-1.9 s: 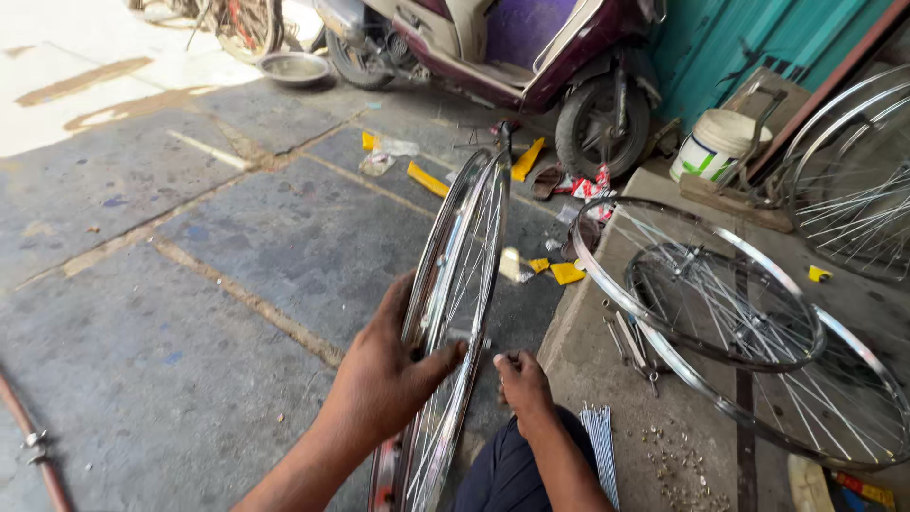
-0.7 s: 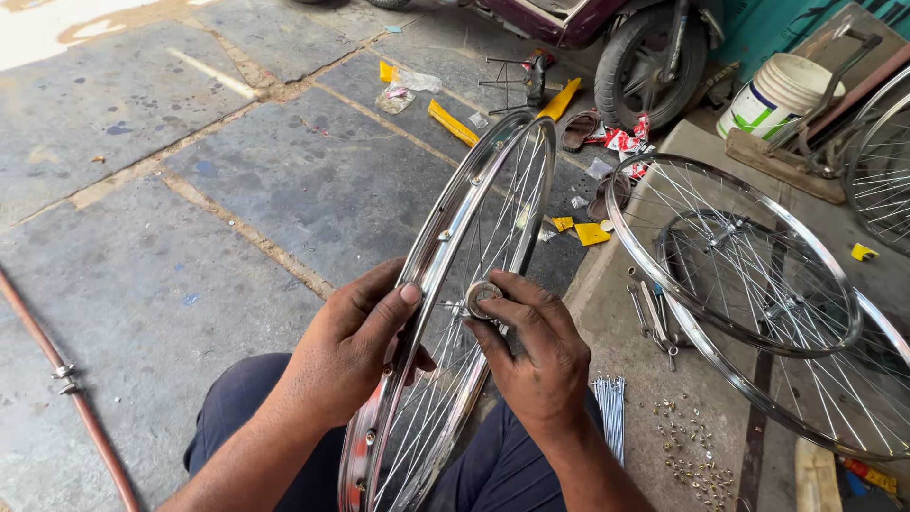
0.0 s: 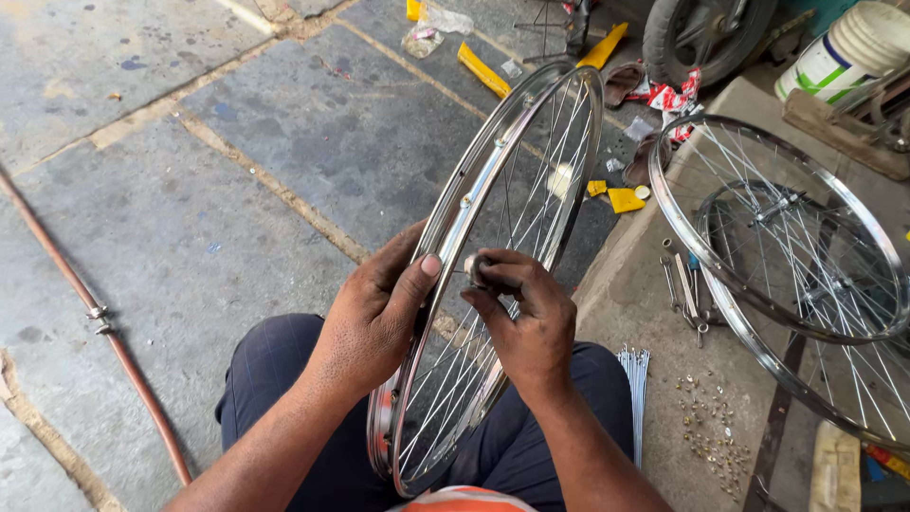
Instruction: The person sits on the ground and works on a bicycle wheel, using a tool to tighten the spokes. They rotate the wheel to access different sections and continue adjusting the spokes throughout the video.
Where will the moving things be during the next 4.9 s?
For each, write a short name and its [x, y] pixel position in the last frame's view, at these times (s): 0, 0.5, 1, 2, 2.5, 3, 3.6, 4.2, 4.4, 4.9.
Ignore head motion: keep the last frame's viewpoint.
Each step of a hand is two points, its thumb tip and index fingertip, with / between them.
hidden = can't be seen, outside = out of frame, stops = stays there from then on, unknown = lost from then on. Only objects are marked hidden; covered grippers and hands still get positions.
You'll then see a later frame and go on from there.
chrome spoked bicycle wheel: [488, 282] [475, 285] [481, 280] [484, 269] [482, 265] [487, 267] [482, 267] [481, 262] [484, 267] [469, 264]
small round metal spoke wrench: [478, 270] [456, 270] [466, 281] [488, 306] [499, 309] [496, 310] [493, 312] [495, 309] [500, 302] [484, 290]
left hand: [433, 258]/[434, 224] [425, 263]/[428, 226] [431, 358]/[424, 284] [441, 371]/[449, 294] [446, 378]/[446, 300] [446, 380]/[446, 299] [442, 375]/[445, 300] [442, 374]/[447, 298] [443, 374]/[444, 297] [426, 373]/[426, 278]
right hand: [463, 290]/[484, 270] [458, 272]/[449, 256] [454, 295]/[458, 268] [467, 308]/[495, 283] [471, 290]/[508, 268] [470, 284]/[492, 253] [470, 317]/[487, 282] [475, 304]/[496, 284] [467, 283]/[478, 268] [474, 298]/[479, 254]

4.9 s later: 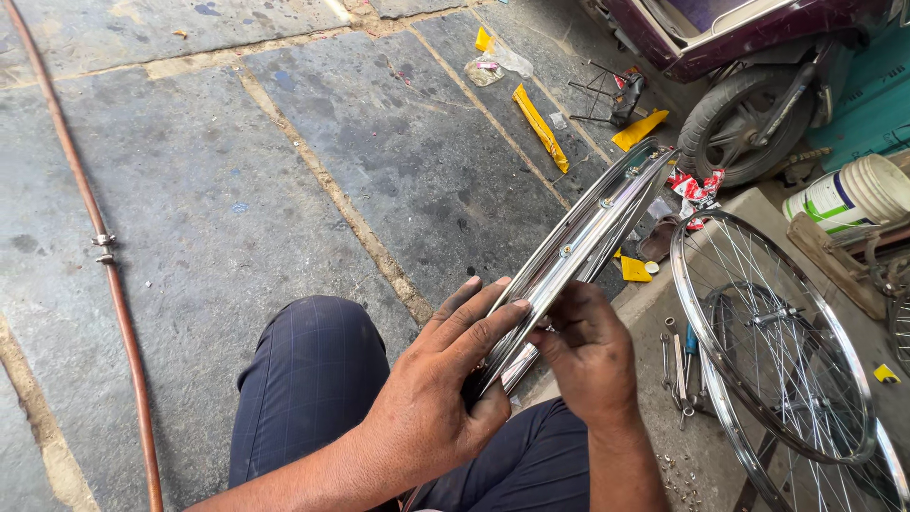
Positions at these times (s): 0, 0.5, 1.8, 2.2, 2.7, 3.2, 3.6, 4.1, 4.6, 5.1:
small round metal spoke wrench: [545, 323] hidden [552, 341] [521, 345] [517, 342] [518, 343] [517, 339] [514, 340] hidden hidden
left hand: [490, 392]/[519, 301] [485, 406]/[462, 301] [479, 418]/[518, 326] [468, 420]/[505, 324] [463, 414]/[499, 329] stops
right hand: [533, 328]/[547, 287] [534, 301]/[530, 293] [551, 320]/[557, 312] [518, 339]/[525, 319] [493, 344]/[525, 312] [507, 327]/[522, 302] [495, 332]/[521, 300] [484, 324]/[517, 289] [479, 321]/[489, 294] [476, 316]/[486, 290]

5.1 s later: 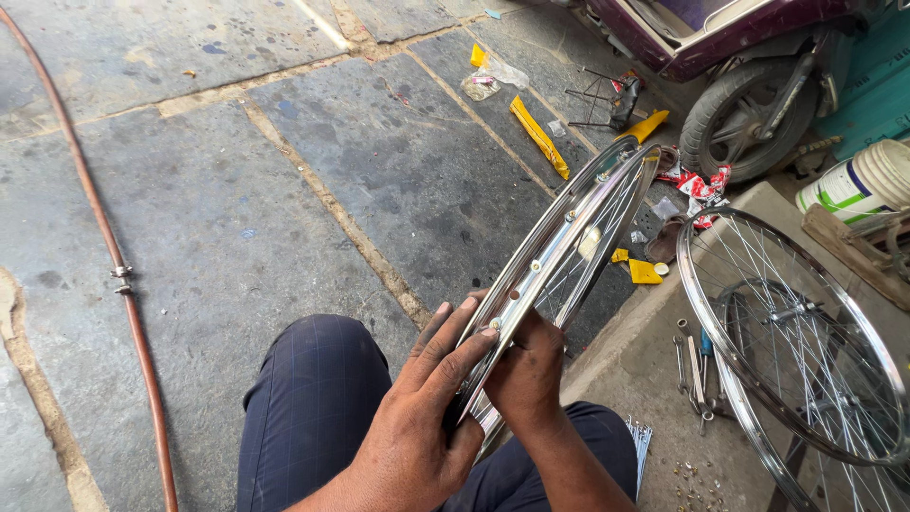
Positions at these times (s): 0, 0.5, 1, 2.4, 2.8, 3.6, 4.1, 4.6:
chrome spoked bicycle wheel: [540, 299] [533, 297] [534, 322] [534, 312] [530, 312] [536, 309] [529, 311] [528, 327]
small round metal spoke wrench: hidden hidden hidden [525, 366] [520, 365] [521, 368] [536, 348] [522, 342]
left hand: [466, 419]/[490, 333] [453, 427]/[461, 347] [449, 443]/[483, 349] [461, 433]/[488, 341] [462, 433]/[488, 344] [472, 429]/[494, 345] [459, 447]/[462, 370] [455, 416]/[482, 319]
right hand: [477, 325]/[485, 299] [493, 347]/[503, 305] [522, 307]/[533, 291] [494, 356]/[523, 325] [497, 361]/[521, 327] [490, 358]/[512, 314] [517, 361]/[535, 343] [508, 324]/[503, 309]

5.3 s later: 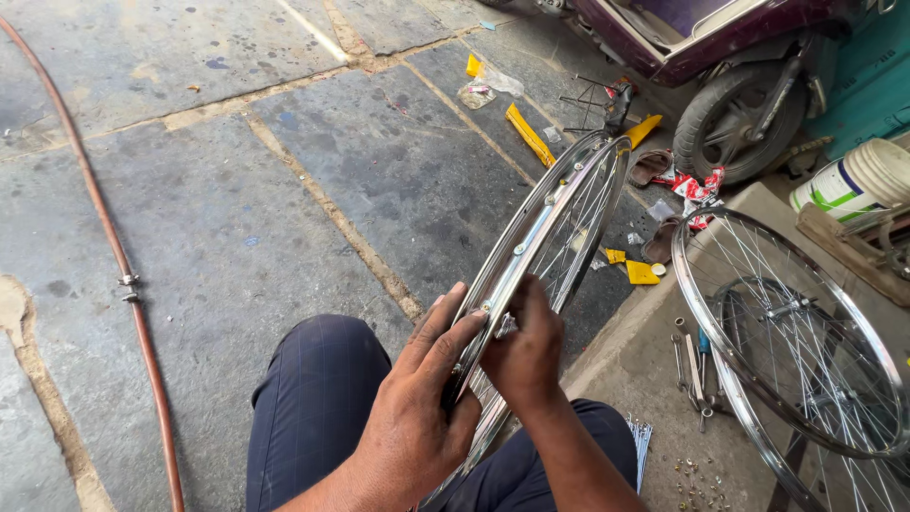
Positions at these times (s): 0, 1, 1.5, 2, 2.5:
left hand: [458, 395]/[477, 311] [456, 389]/[476, 307] [457, 392]/[480, 308] [454, 393]/[475, 310] [444, 425]/[453, 354]
right hand: [476, 312]/[502, 281] [472, 311]/[476, 281] [474, 312]/[477, 287] [501, 315]/[499, 289] [475, 316]/[500, 306]

